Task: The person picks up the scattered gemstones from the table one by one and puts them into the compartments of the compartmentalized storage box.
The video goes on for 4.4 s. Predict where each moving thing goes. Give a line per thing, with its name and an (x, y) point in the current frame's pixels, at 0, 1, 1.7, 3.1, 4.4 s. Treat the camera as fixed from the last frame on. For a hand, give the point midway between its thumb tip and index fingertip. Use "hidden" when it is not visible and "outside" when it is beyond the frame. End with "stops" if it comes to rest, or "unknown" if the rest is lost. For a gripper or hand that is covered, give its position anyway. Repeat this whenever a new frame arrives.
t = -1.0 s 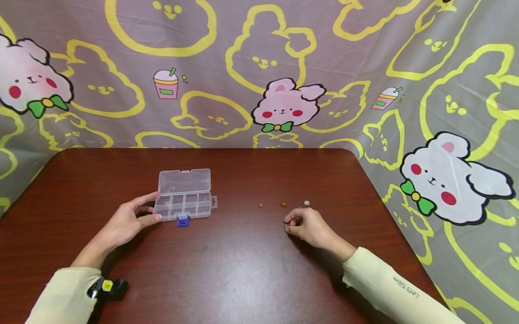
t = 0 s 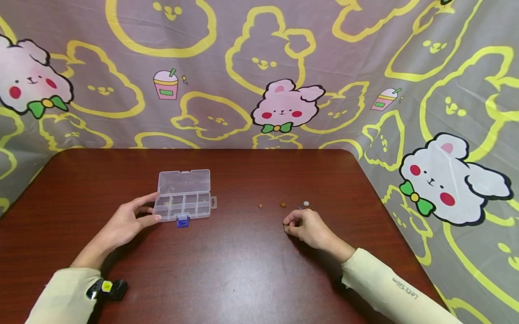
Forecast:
small yellowish-brown gemstone: (285, 225) (283, 224) (274, 222) (245, 210) (214, 199)
right hand: (285, 229) (283, 227) (275, 224) (244, 212) (214, 200)

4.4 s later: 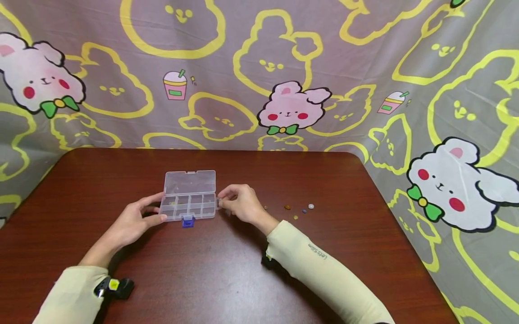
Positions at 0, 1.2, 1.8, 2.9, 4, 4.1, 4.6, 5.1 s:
small yellowish-brown gemstone: (219, 200) (198, 196) (193, 197) stops
right hand: (219, 201) (197, 196) (191, 197) (190, 197) (193, 198) (194, 198) (202, 200) (220, 204)

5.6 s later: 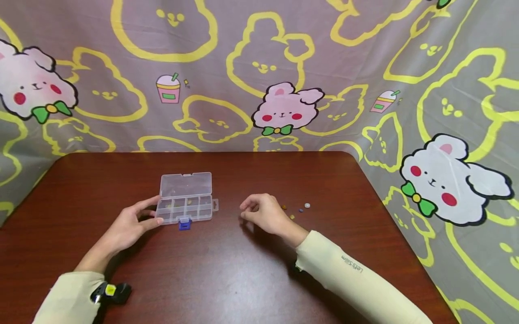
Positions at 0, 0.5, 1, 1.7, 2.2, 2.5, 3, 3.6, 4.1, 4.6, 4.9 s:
round pale white gemstone: (307, 205) (307, 205) (307, 205) (307, 205) (307, 205) (307, 205) (306, 206) (306, 206) (306, 205) (300, 203) (295, 203)
right hand: (241, 213) (266, 219) (285, 223) (304, 213) (309, 208) (308, 206) (305, 206) (305, 207) (305, 206) (299, 205) (294, 205)

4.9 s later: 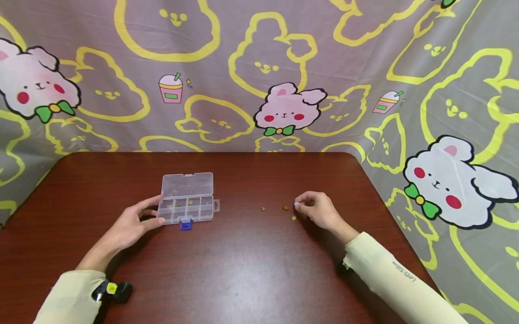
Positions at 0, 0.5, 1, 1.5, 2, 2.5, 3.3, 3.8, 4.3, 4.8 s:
round pale white gemstone: (297, 204) (283, 206) (266, 207) (252, 205) (239, 202) (224, 201) (208, 198) stops
right hand: (295, 206) (281, 207) (265, 209) (250, 207) (236, 204) (222, 203) (206, 200) stops

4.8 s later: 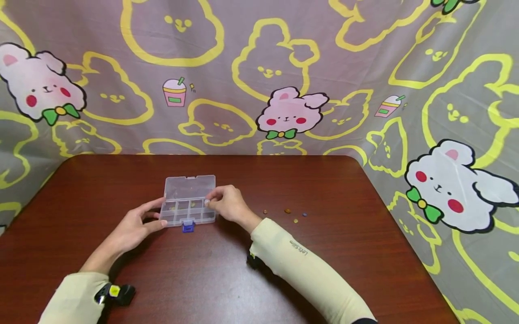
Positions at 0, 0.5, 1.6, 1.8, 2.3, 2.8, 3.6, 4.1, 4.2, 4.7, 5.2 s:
right hand: (205, 203) (207, 204) (235, 207) (245, 209) (265, 216) (283, 225) (305, 221) (307, 216) stops

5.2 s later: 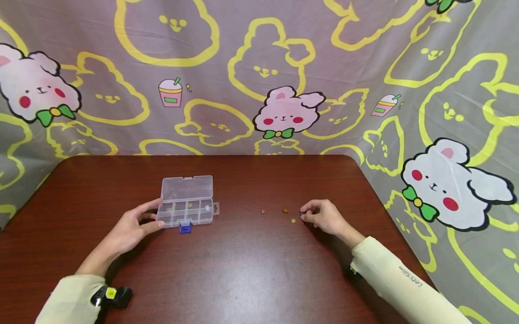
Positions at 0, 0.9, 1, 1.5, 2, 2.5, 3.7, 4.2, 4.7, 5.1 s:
small blue gemstone: (302, 213) (303, 214) (302, 214) (302, 214) (294, 213) (277, 213) (227, 214) (210, 212) (196, 213) (186, 213)
right hand: (302, 216) (302, 217) (302, 217) (303, 215) (294, 215) (277, 217) (226, 218) (210, 215) (195, 216) (185, 217)

